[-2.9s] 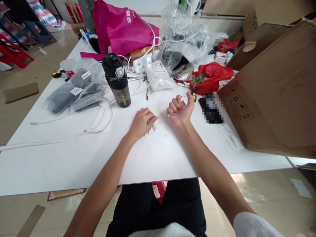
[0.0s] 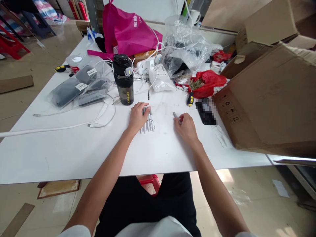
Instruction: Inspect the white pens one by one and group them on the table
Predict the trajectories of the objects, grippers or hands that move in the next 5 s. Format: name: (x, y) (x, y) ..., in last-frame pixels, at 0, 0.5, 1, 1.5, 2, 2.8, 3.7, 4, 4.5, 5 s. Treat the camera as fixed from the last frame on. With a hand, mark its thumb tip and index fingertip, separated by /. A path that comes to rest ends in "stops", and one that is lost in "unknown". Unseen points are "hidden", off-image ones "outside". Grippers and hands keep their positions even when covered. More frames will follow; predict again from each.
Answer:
white pen with grey grip: (178, 119) (202, 118) (204, 125) (204, 126) (205, 126) (206, 125) (155, 109) (151, 108) (153, 107) (150, 107)
left hand: (149, 108)/(150, 106) (145, 101)/(146, 100) (146, 102)/(147, 102) (147, 102)/(148, 102) (147, 102)/(148, 103) (148, 103)/(149, 103) (156, 104)/(154, 105) (153, 104)/(149, 103) (154, 104)/(153, 104) (144, 97)/(141, 102)
right hand: (176, 118)/(179, 120) (195, 118)/(202, 116) (198, 123)/(207, 121) (199, 124)/(206, 122) (200, 124)/(207, 122) (201, 124)/(208, 121) (155, 106)/(154, 115) (151, 112)/(152, 115) (155, 110)/(155, 113) (155, 111)/(153, 111)

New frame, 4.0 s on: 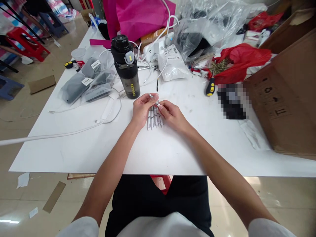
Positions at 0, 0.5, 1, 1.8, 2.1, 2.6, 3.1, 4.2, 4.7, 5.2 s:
white pen with grey grip: (157, 101) (160, 100) (157, 100) (157, 99) (161, 101) (160, 100) (158, 100) (159, 99) (159, 98) (155, 95)
left hand: (160, 96)/(156, 95) (161, 97)/(161, 96) (149, 88)/(147, 95) (145, 87)/(143, 94) (165, 99)/(161, 97) (163, 98)/(161, 99) (164, 99)/(160, 98) (162, 95)/(162, 97) (158, 94)/(159, 95) (156, 93)/(158, 94)
right hand: (158, 106)/(160, 110) (163, 104)/(163, 107) (163, 104)/(161, 105) (163, 105)/(163, 104) (161, 106)/(164, 104) (163, 105)/(165, 105) (163, 105)/(163, 105) (163, 101)/(164, 105) (164, 101)/(167, 100) (170, 94)/(167, 105)

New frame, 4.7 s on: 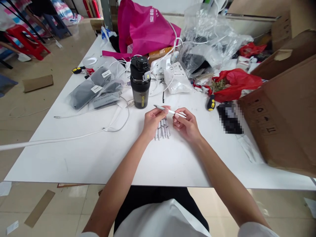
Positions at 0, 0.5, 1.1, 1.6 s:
white pen with grey grip: (170, 111) (166, 109) (171, 113) (187, 112)
left hand: (170, 109)/(170, 109) (169, 108)/(168, 107) (175, 113)/(173, 110) (174, 112)/(174, 107)
right hand: (175, 115)/(176, 114) (181, 110)/(176, 118) (186, 109)/(184, 118) (205, 100)/(193, 108)

